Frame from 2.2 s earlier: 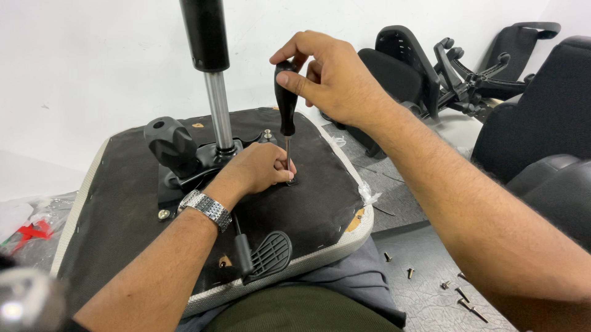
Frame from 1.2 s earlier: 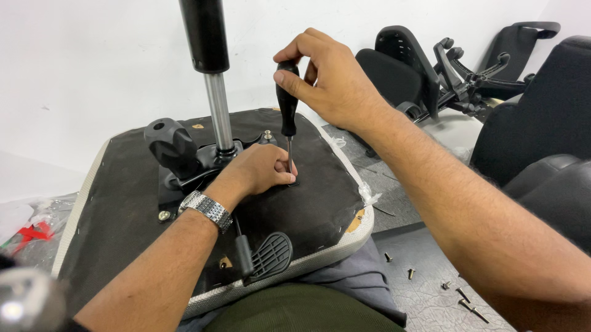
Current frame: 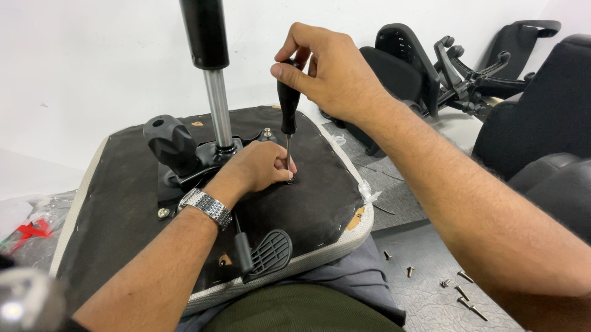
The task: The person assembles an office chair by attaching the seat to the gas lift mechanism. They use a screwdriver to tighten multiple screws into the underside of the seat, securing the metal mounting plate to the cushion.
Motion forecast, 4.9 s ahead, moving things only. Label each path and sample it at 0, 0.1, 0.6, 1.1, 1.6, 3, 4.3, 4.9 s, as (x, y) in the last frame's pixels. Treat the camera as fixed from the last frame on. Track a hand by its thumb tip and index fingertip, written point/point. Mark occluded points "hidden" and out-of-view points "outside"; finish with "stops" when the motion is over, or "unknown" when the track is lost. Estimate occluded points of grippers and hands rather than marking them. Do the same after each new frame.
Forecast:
right hand: (276, 69)/(285, 61) (281, 68)/(283, 61) (282, 75)/(284, 63) (273, 70)/(274, 63) (279, 73)/(279, 62) (282, 67)/(286, 61) (278, 69)/(269, 57) (274, 73)/(287, 64)

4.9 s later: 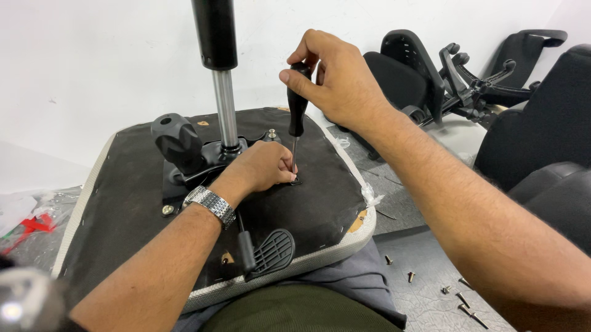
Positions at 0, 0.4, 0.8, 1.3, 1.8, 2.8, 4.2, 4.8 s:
right hand: (285, 74)/(297, 65) (287, 76)/(294, 64) (287, 73)/(291, 64) (301, 80)/(299, 63) (297, 79)/(291, 61) (295, 68)/(288, 66) (296, 75)/(294, 67) (293, 78)/(290, 64)

